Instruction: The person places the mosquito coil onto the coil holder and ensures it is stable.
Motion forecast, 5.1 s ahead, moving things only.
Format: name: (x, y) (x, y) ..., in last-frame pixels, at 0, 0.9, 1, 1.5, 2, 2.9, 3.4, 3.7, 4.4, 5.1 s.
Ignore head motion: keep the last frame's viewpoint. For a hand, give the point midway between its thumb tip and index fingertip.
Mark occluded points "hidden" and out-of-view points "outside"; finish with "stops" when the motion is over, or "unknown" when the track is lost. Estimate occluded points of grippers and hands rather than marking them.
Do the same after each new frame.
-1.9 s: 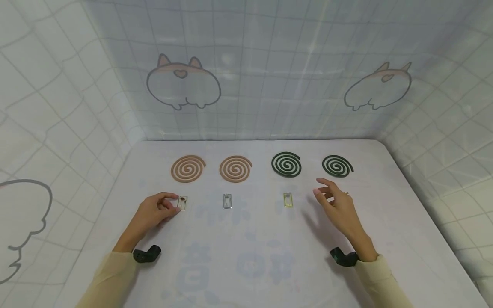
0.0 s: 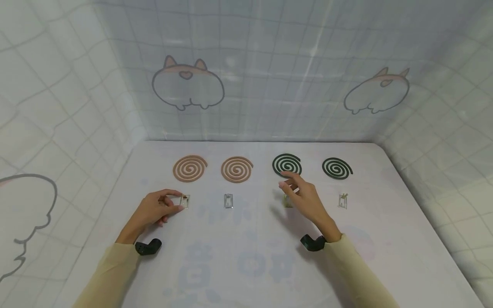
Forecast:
right hand: (274, 179) (242, 178) (238, 178) (221, 177) (209, 176) (191, 178) (189, 178) (189, 177) (190, 176) (190, 171)

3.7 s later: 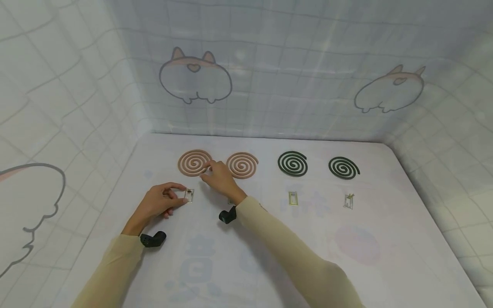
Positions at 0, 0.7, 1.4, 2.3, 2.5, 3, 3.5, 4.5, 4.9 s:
right hand: (195, 171) (195, 171) (196, 166) (196, 164) (196, 164) (195, 159) (189, 166) stops

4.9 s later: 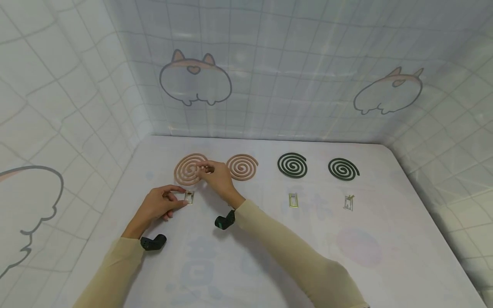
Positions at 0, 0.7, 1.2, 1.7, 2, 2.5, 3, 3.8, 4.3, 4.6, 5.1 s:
brown spiral mosquito coil: (191, 169) (188, 177) (186, 182) (185, 181) (186, 182) (184, 186) stops
right hand: (187, 169) (184, 177) (183, 181) (180, 181) (180, 182) (179, 186) stops

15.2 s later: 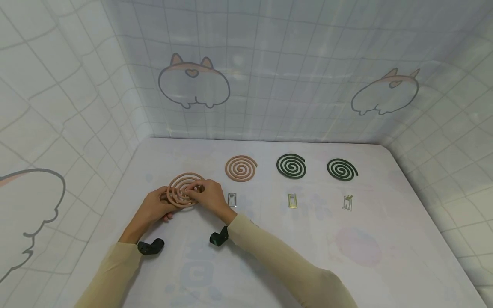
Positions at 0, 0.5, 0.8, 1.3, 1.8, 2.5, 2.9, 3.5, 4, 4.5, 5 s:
left hand: (171, 198) (169, 195) (169, 194) (169, 194) (168, 193) (165, 193) (161, 195) (169, 193) (195, 197) (210, 198) (216, 197)
right hand: (177, 192) (177, 192) (181, 189) (183, 188) (186, 186) (191, 184) (195, 182) (206, 180) (219, 179) (230, 177) (238, 174)

